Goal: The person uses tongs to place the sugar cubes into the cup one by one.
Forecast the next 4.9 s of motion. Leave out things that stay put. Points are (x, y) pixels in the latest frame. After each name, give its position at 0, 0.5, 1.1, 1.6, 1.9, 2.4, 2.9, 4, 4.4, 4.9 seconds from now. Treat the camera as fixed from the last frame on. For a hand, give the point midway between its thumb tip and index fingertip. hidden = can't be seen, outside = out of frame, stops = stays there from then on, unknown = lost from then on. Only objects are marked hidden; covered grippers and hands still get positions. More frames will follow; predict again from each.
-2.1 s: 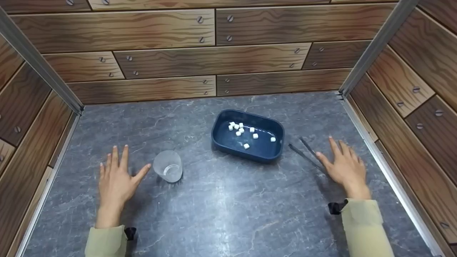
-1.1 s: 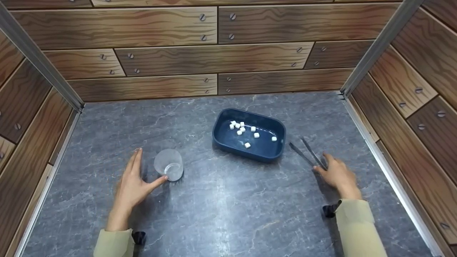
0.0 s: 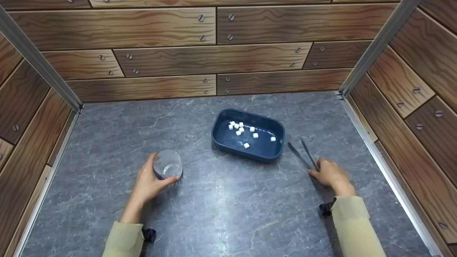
clear plastic cup: (169, 165) (168, 165) (175, 165) (186, 165) (190, 165) (194, 163) stops
metal tongs: (306, 157) (306, 158) (305, 154) (312, 147) (310, 143) (301, 138) (290, 138) (267, 142) (262, 145) (260, 146)
left hand: (176, 167) (176, 166) (184, 166) (194, 164) (198, 164) (203, 163) stops
right hand: (317, 173) (318, 174) (319, 168) (323, 156) (322, 152) (314, 147) (301, 147) (282, 148) (277, 152) (276, 153)

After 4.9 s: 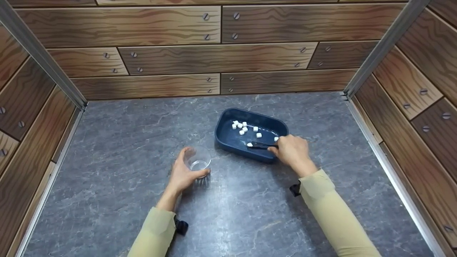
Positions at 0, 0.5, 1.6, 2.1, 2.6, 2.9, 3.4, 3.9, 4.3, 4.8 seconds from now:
metal tongs: (264, 146) (264, 146) (266, 142) (261, 140) (236, 147) (226, 151) (219, 155) (238, 141) (260, 133) (267, 134)
white sugar cube: (250, 144) (250, 144) (252, 137) (247, 134) (221, 141) (210, 146) (196, 163) stops
right hand: (279, 153) (279, 154) (281, 152) (276, 150) (253, 155) (245, 160) (237, 164) (256, 150) (274, 142) (282, 146)

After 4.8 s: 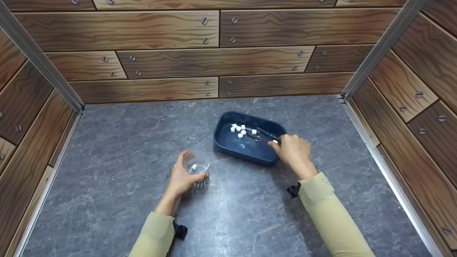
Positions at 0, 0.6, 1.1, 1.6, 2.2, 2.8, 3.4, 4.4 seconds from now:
metal tongs: (266, 137) (268, 139) (268, 139) (268, 140) (268, 141) (267, 140) (265, 139) (245, 140)
white sugar cube: (258, 138) (258, 138) (258, 138) (257, 138) (257, 138) (257, 138) (253, 135) (229, 134)
right hand: (281, 148) (280, 147) (280, 148) (281, 150) (280, 149) (279, 148) (277, 149) (260, 148)

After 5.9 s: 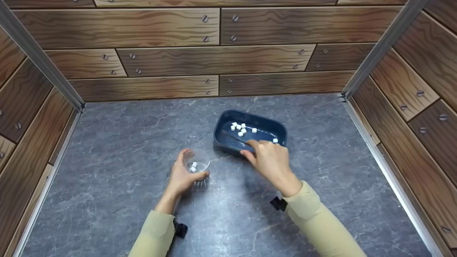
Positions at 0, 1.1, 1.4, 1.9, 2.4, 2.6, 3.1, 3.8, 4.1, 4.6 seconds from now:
metal tongs: (238, 142) (272, 144) (273, 143) (272, 143) (275, 144) stops
right hand: (251, 149) (285, 152) stops

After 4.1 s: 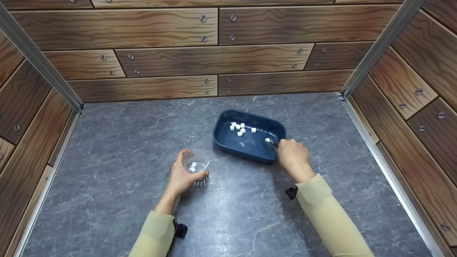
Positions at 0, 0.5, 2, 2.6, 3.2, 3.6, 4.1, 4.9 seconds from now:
metal tongs: (272, 144) (273, 146) (263, 141) (240, 143) (216, 156) (226, 148) (250, 140) (253, 140)
white sugar cube: (268, 140) (266, 141) (250, 132) (226, 135) (200, 151) (202, 166) stops
right hand: (286, 153) (287, 153) (274, 148) (255, 151) (234, 163) (242, 156) (266, 150) (271, 150)

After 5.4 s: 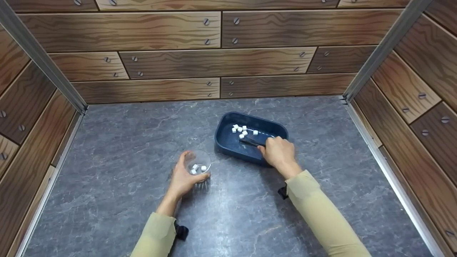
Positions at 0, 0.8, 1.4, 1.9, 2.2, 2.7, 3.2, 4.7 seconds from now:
metal tongs: (253, 141) (252, 139) (252, 138) (252, 138) (252, 138) (251, 140) (251, 141) (228, 151)
white sugar cube: (241, 136) (241, 136) (241, 135) (242, 135) (242, 135) (240, 137) (240, 136) (200, 166)
right hand: (269, 151) (267, 147) (266, 145) (265, 145) (265, 145) (265, 147) (266, 149) (248, 162)

